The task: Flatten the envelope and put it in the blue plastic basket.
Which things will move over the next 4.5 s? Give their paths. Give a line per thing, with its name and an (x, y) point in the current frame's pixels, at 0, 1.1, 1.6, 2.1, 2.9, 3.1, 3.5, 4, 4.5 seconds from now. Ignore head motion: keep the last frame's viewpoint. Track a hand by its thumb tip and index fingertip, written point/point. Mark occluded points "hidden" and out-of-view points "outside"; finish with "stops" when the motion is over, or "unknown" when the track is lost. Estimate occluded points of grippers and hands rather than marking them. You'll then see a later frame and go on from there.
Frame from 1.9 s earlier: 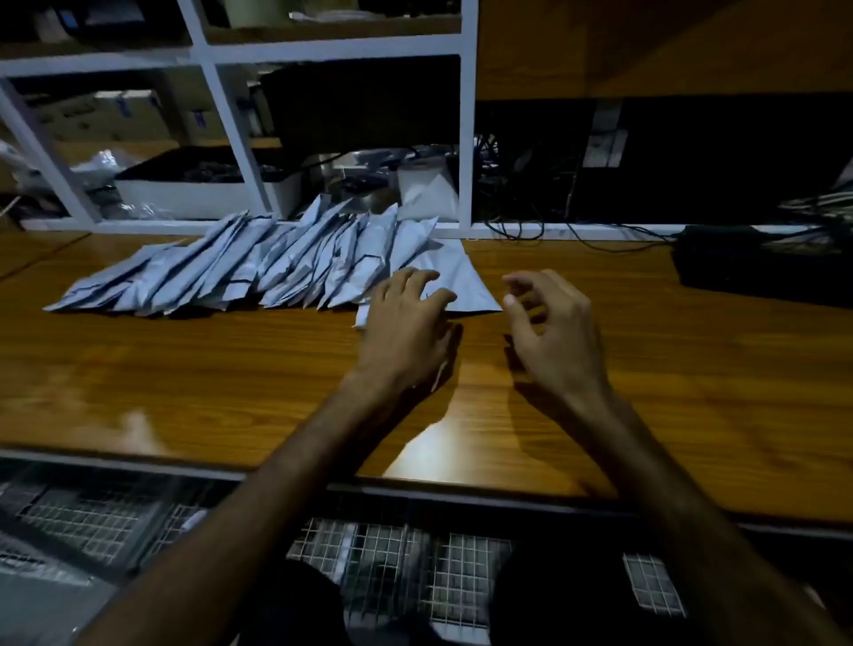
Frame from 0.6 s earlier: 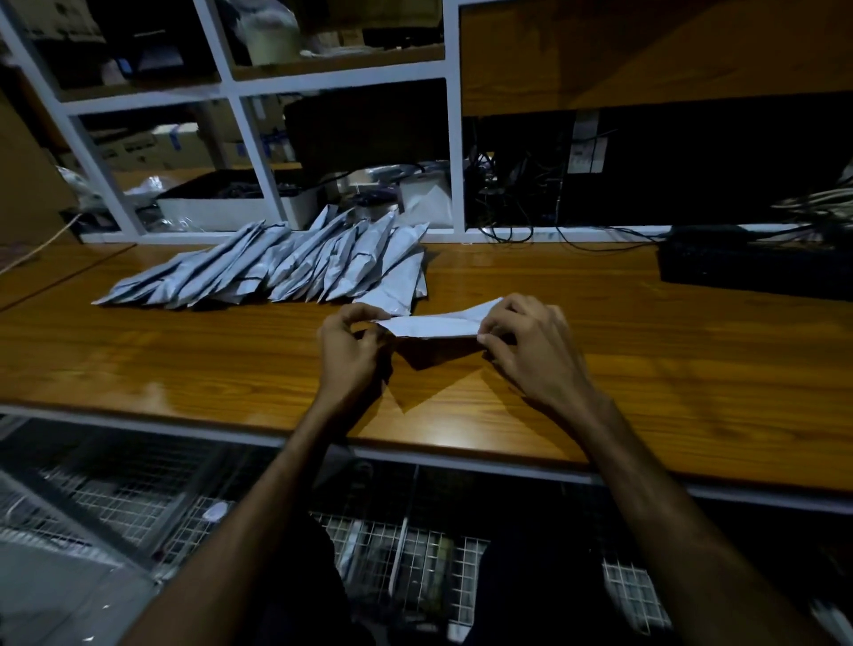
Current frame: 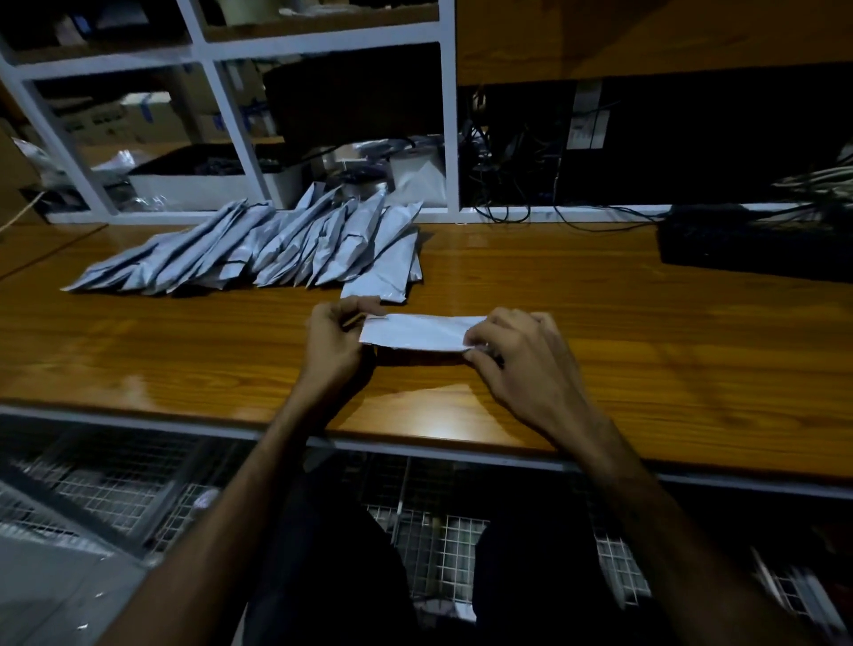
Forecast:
white plastic mailer envelope: (426, 333) (451, 353) stops
left hand: (382, 327)/(387, 322) (442, 358)/(447, 328) (434, 355)/(432, 324) (428, 355)/(416, 322) (428, 353)/(392, 318) (406, 349)/(383, 317) (372, 349)/(372, 316) (347, 369)/(367, 325) (437, 341)/(460, 318)
right hand: (468, 351)/(468, 343) (449, 357)/(453, 326) (449, 357)/(459, 328) (445, 354)/(470, 327) (443, 353)/(518, 323) (465, 353)/(525, 321) (523, 356)/(537, 322) (553, 344)/(551, 319) (446, 346)/(446, 314)

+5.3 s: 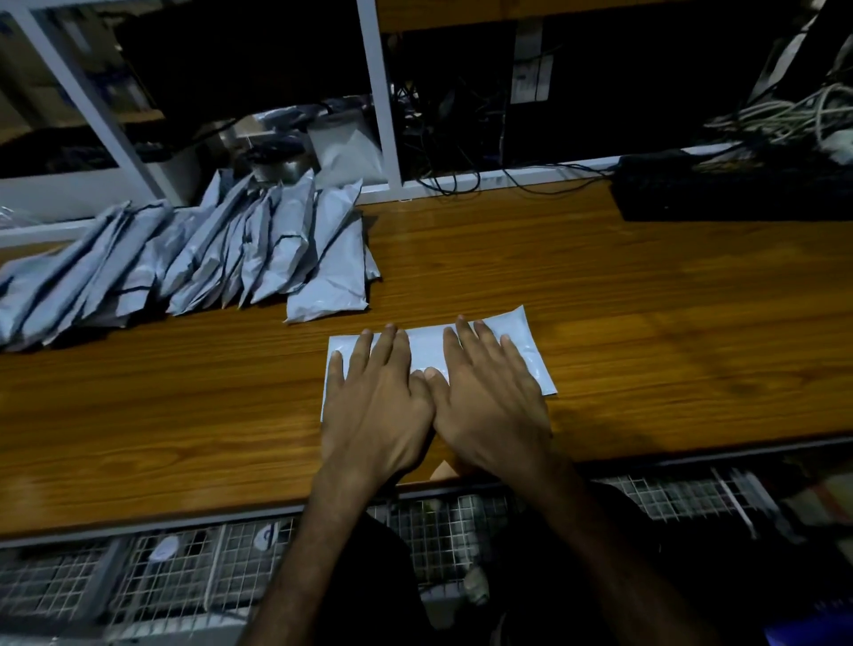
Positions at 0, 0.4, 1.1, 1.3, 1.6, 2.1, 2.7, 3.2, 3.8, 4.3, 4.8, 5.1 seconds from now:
left hand: (417, 367)/(401, 327) (425, 368)/(374, 326) (377, 370)/(336, 328) (345, 377)/(327, 330) (325, 377)/(326, 340) (423, 363)/(434, 331) (421, 369)/(398, 332) (422, 370)/(377, 331) (365, 379)/(343, 336) (340, 380)/(325, 342) (336, 342)/(339, 342) (321, 330)/(340, 329)
right hand: (432, 365)/(449, 323) (437, 368)/(478, 316) (478, 350)/(503, 303) (518, 340)/(516, 299) (534, 333)/(529, 298) (432, 360)/(420, 329) (435, 361)/(453, 321) (435, 364)/(483, 312) (490, 351)/(513, 308) (539, 346)/(534, 306) (490, 361)/(492, 292) (461, 357)/(458, 283)

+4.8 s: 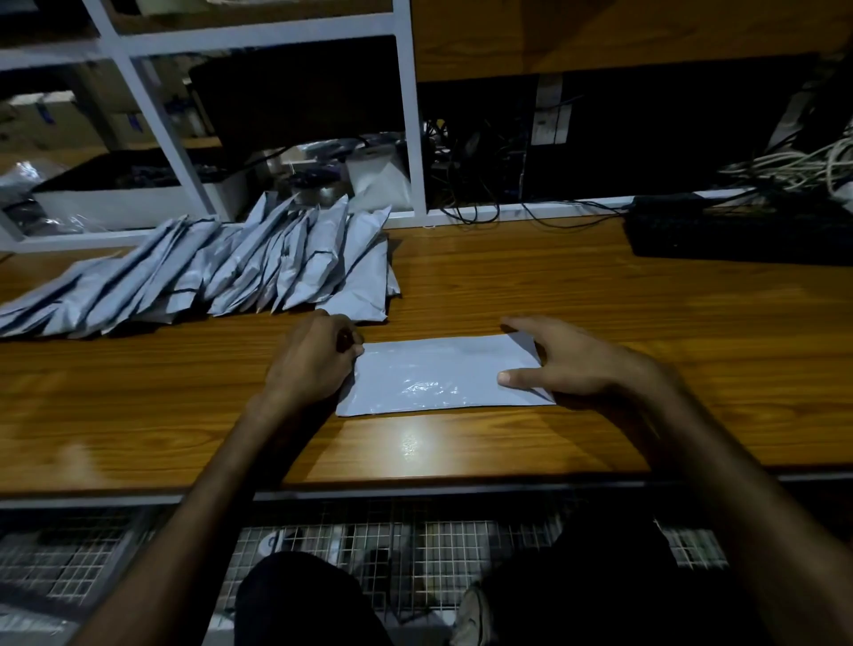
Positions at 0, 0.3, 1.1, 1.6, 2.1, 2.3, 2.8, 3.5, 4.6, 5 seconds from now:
white plastic mailer envelope: (444, 374) (447, 370) (642, 455) outside outside outside outside outside outside outside
left hand: (355, 349)/(358, 348) (343, 336)/(360, 335) (567, 404)/(560, 388) outside outside outside outside outside outside outside
right hand: (495, 375)/(502, 313) (468, 369)/(471, 302) (707, 463)/(708, 454) outside outside outside outside outside outside outside

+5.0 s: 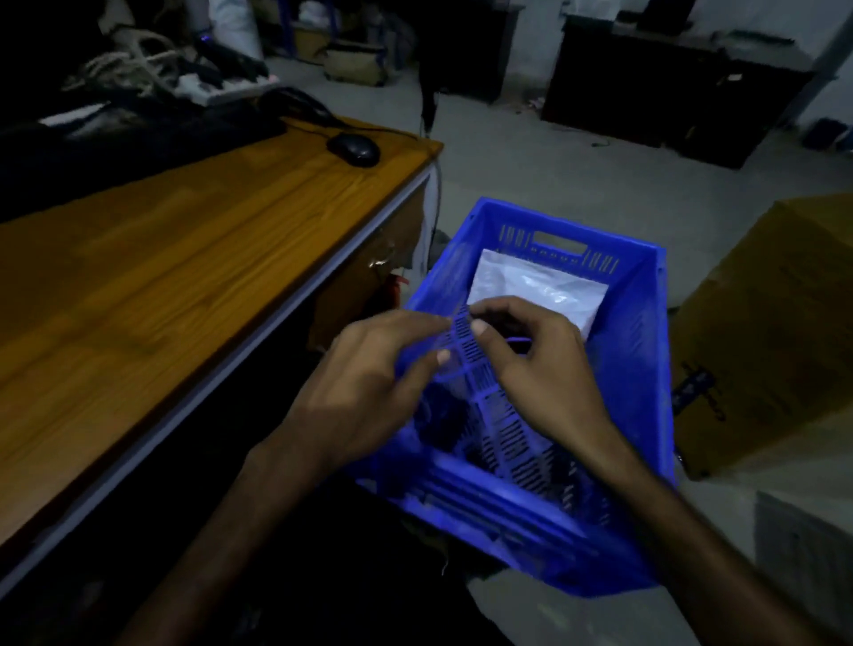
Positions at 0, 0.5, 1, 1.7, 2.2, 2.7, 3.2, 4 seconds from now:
left hand: (445, 350)/(448, 322) outside outside outside outside unknown
right hand: (478, 323)/(470, 315) outside outside outside outside outside outside outside

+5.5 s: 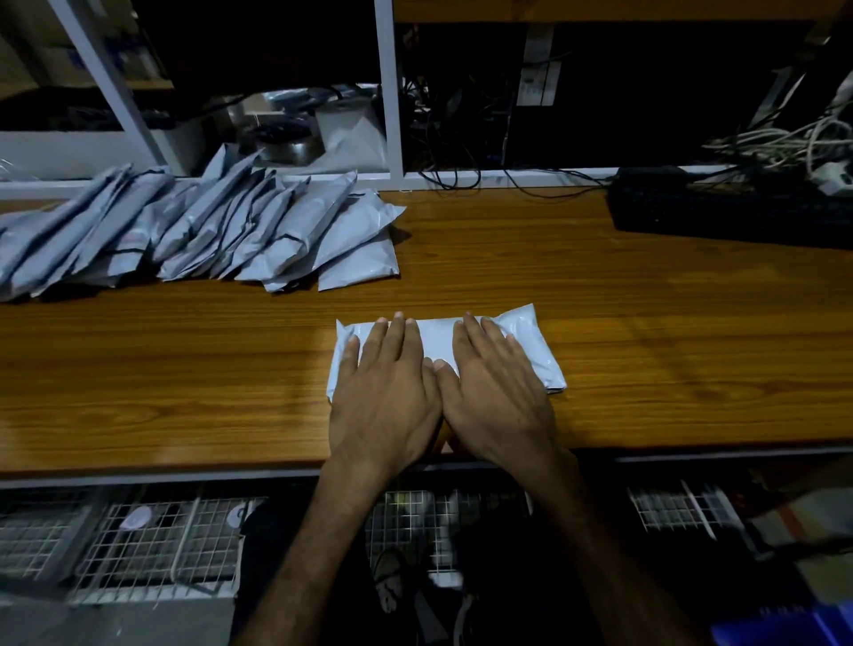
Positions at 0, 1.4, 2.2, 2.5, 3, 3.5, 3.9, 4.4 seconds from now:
left hand: (427, 361)/(409, 320) (399, 352)/(348, 315) (324, 369)/(322, 333) (373, 352)/(367, 335) (441, 356)/(430, 318) (408, 358)/(392, 315) (387, 356)/(373, 312) (352, 353)/(344, 313)
right hand: (442, 358)/(459, 317) (487, 347)/(523, 308) (558, 348)/(548, 312) (514, 332)/(510, 308) (455, 354)/(443, 316) (470, 349)/(470, 310) (500, 343)/(507, 303) (527, 342)/(535, 300)

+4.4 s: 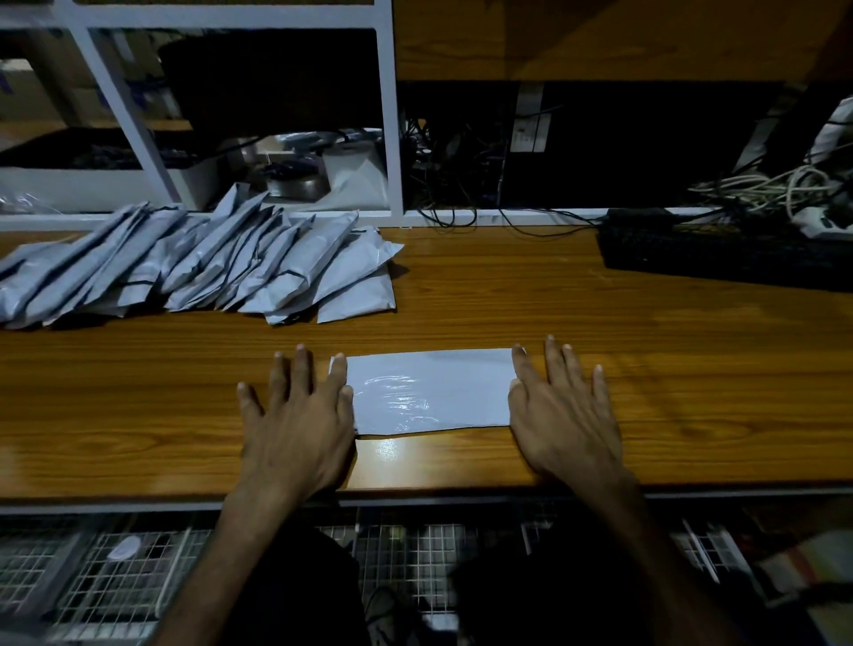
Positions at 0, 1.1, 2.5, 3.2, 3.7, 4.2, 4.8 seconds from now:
left hand: (346, 386)/(340, 346) (424, 385)/(423, 359) (354, 383)/(345, 346) (328, 388)/(331, 364) (422, 379)/(417, 351) (385, 383)/(369, 345) (343, 383)/(335, 347)
right hand: (517, 377)/(525, 336) (443, 379)/(437, 350) (521, 373)/(517, 336) (527, 360)/(525, 339) (442, 377)/(438, 343) (470, 370)/(472, 335) (520, 367)/(516, 330)

